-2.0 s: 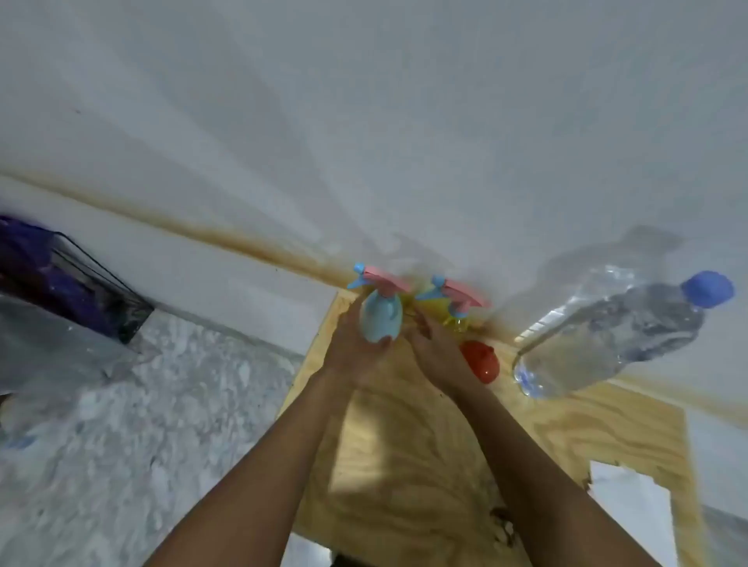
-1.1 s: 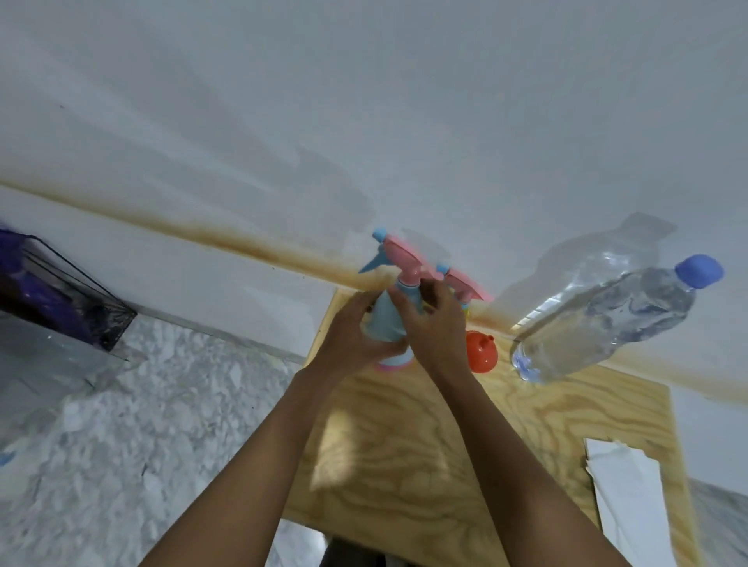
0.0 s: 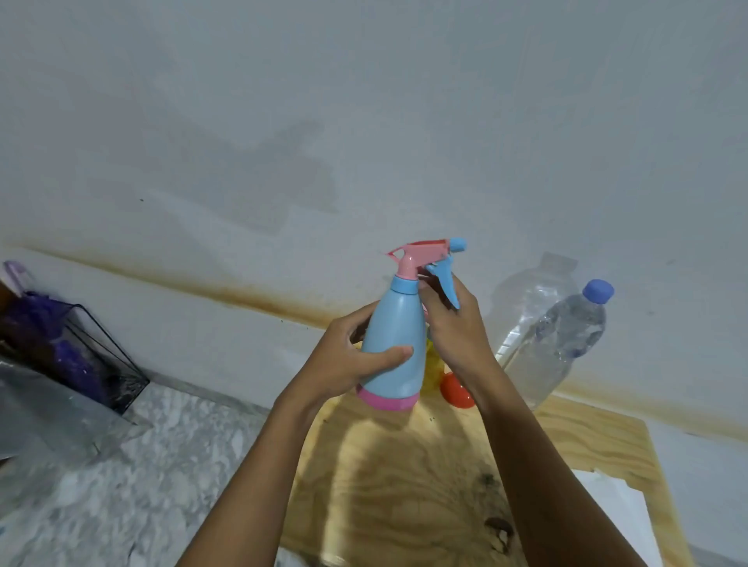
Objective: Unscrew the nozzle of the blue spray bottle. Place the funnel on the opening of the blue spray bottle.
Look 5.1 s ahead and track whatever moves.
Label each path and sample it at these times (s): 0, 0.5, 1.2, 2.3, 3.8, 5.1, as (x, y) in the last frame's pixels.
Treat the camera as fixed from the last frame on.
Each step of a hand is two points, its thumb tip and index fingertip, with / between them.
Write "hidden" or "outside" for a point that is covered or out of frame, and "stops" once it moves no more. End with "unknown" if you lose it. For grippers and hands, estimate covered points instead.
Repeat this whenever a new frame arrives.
blue spray bottle with pink base: (394, 345) (395, 336) (393, 343) (405, 430) (408, 434) (404, 438)
pink and blue spray nozzle with tube: (423, 255) (419, 244) (399, 253) (469, 396) (466, 433) (466, 433)
red plastic funnel: (457, 390) (457, 390) (457, 390) (457, 390) (459, 387) (422, 396)
left hand: (410, 346)/(404, 304) (412, 337)/(401, 299) (418, 350)/(404, 304) (428, 449)/(402, 404) (424, 437)/(411, 408) (398, 373)/(404, 376)
right hand: (418, 279)/(406, 276) (405, 273)/(411, 269) (405, 281)/(411, 266) (472, 417)/(473, 412) (471, 379)/(471, 374) (443, 386)/(433, 380)

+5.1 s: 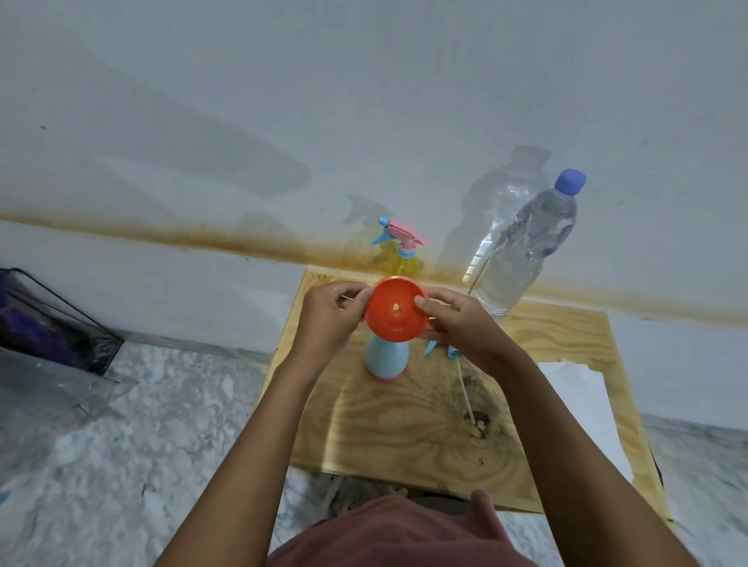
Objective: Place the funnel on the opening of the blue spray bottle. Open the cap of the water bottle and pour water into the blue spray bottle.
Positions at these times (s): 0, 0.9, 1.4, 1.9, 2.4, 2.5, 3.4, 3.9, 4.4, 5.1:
large clear plastic water bottle: (524, 251) (524, 251) (524, 251) (524, 251) (525, 249) (525, 249) (541, 314) (543, 323) stops
blue water bottle cap: (570, 181) (570, 181) (570, 181) (570, 181) (571, 182) (571, 183) (602, 247) (614, 250) (608, 252) (616, 250)
left hand: (370, 290)/(376, 292) (376, 301)/(380, 293) (377, 299)/(372, 286) (521, 268)/(501, 225) (566, 244)/(534, 214) (566, 246)/(537, 217) (597, 315)/(561, 268) (614, 295)/(583, 256) (601, 297)/(590, 268) (609, 291)/(583, 260)
right hand: (416, 296)/(407, 293) (418, 305)/(421, 304) (425, 303)/(423, 298) (576, 228)/(590, 212) (563, 181)/(566, 172) (563, 183)/(566, 175) (589, 249)/(595, 230) (597, 254)/(603, 234) (591, 255)/(589, 239) (595, 253)/(592, 239)

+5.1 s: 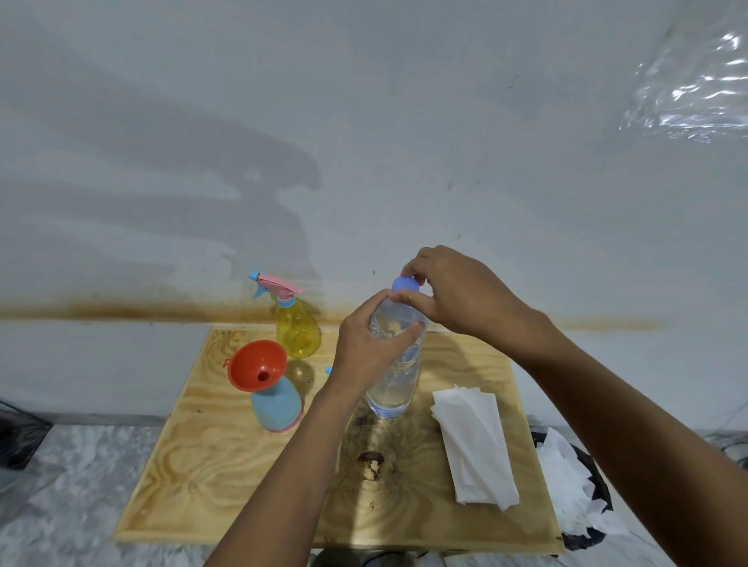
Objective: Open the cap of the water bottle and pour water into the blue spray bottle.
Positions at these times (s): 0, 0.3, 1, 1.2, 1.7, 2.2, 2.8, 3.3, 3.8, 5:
large clear plastic water bottle: (396, 355) (395, 356) (396, 356) (396, 355) (397, 353) (396, 351) (396, 349) (395, 349) (393, 350) (360, 397)
blue water bottle cap: (406, 285) (405, 286) (407, 286) (407, 283) (448, 319) (422, 432) stops
left hand: (421, 321)/(403, 295) (422, 322)/(405, 294) (425, 320)/(400, 292) (425, 323)/(399, 293) (422, 327)/(402, 296) (423, 324)/(396, 293) (426, 325)/(395, 290) (401, 328)/(397, 289) (391, 328)/(391, 294) (277, 381)/(246, 342)
right hand: (391, 289)/(401, 275) (393, 292)/(400, 267) (403, 303)/(385, 260) (391, 297)/(406, 275) (441, 331)/(446, 302) (420, 434)/(423, 420) (420, 371)/(433, 349) (392, 335)/(415, 297) (389, 322)/(403, 293) (312, 353)/(316, 305)

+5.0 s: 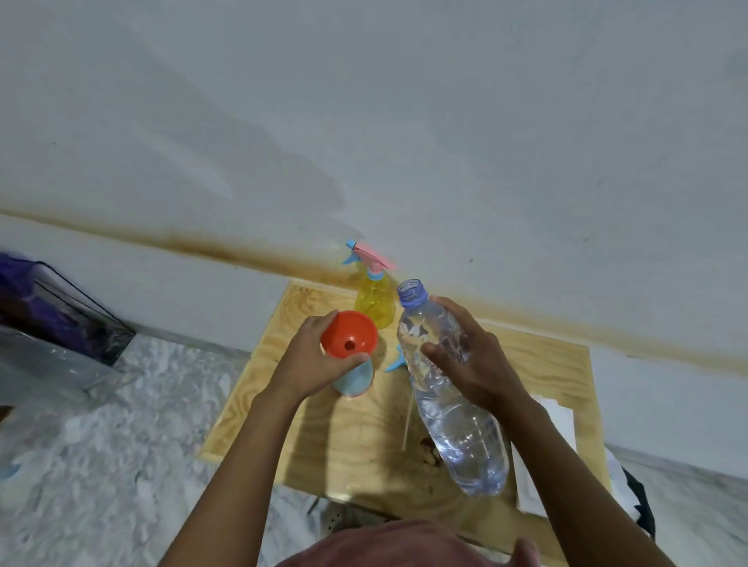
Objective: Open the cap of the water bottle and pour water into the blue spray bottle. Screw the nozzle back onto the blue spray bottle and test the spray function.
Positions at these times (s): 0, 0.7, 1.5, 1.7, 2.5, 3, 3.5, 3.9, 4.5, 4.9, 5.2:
large clear plastic water bottle: (451, 394) (439, 415) (440, 419) (442, 420) (446, 429) (445, 429) (428, 413) (453, 362) (469, 346) (476, 352) (477, 345)
right hand: (422, 346)/(430, 295) (397, 362)/(400, 316) (393, 361)/(397, 316) (393, 360)/(395, 318) (390, 365)/(394, 325) (390, 364)/(395, 324) (395, 362)/(402, 316) (458, 327)/(496, 284) (476, 319)/(521, 296) (481, 327)/(537, 306) (418, 345)/(432, 326)

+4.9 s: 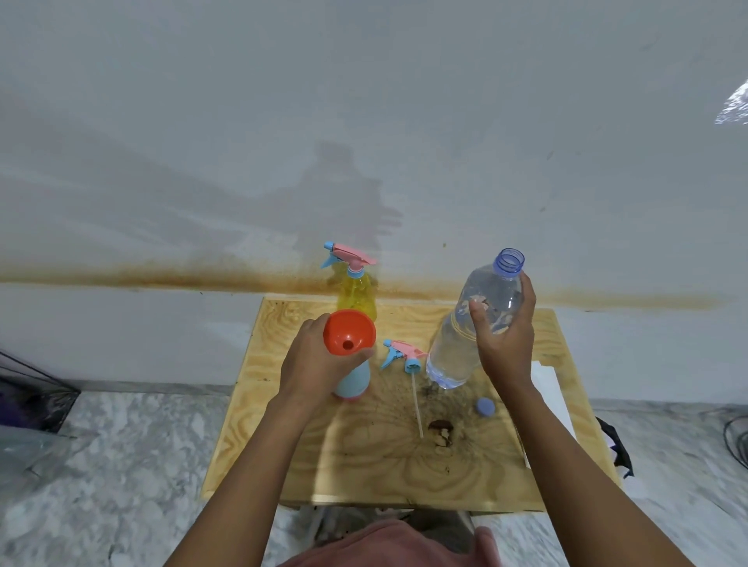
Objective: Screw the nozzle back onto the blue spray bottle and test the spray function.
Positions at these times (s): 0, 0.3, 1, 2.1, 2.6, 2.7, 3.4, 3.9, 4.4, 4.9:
pink and blue spray nozzle with tube: (404, 352) (404, 352) (404, 352) (404, 352) (404, 352) (404, 352) (404, 352) (404, 352) (374, 330) (363, 327)
red plastic funnel: (349, 333) (349, 333) (349, 326) (384, 350) (436, 394) (436, 396) (422, 404) (413, 397) stops
left hand: (374, 347)/(335, 313) (375, 348)/(334, 311) (359, 372)/(328, 333) (357, 357)/(343, 339) stops
right hand: (473, 299)/(518, 272) (422, 325)/(432, 305) (380, 319)/(372, 326) (411, 343)/(410, 340) (458, 419)/(458, 415) (457, 423)/(458, 420) (426, 400)/(441, 388) (402, 380)/(408, 369) (399, 363)/(401, 359) (382, 354)/(401, 359)

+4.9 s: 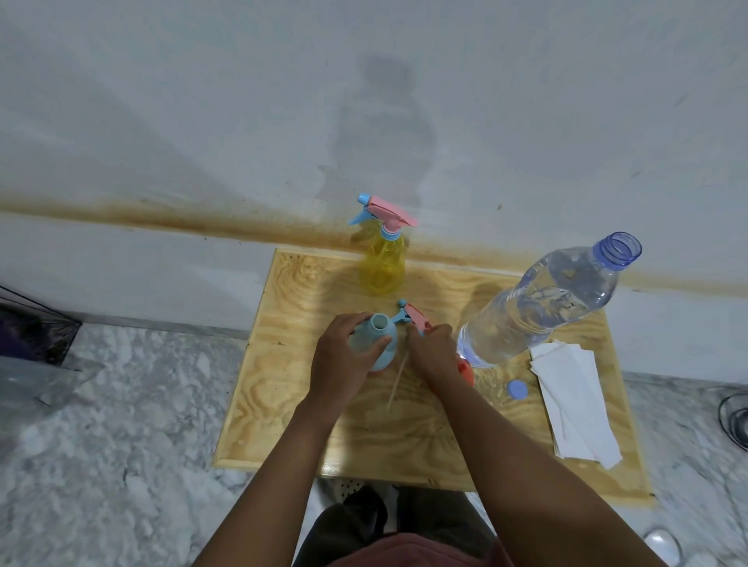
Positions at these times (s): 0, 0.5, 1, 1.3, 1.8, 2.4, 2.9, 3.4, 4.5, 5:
blue spray bottle with pink base: (375, 343) (376, 339) (370, 338) (368, 343) (376, 333) (384, 338) (387, 341) (384, 333) (396, 341) (386, 339)
pink and blue spray nozzle with tube: (415, 317) (422, 293) (494, 251) (512, 245) (455, 314) (438, 311) (462, 316) (466, 292) (444, 342) (419, 329)
left hand: (387, 339)/(373, 313) (392, 358)/(366, 312) (395, 353)/(363, 308) (391, 358)/(373, 311) (405, 335)/(384, 294) (413, 338)/(388, 284) (418, 337)/(397, 280) (414, 329)/(394, 268) (420, 342)/(407, 283) (412, 336)/(403, 281)
right hand: (410, 326)/(429, 331) (420, 316)/(417, 329) (460, 249)/(454, 228) (459, 231)/(456, 204) (401, 272)/(397, 259) (410, 270)/(412, 274) (403, 278)/(403, 269) (390, 272)/(396, 256) (401, 279)/(379, 264) (388, 274)/(381, 277)

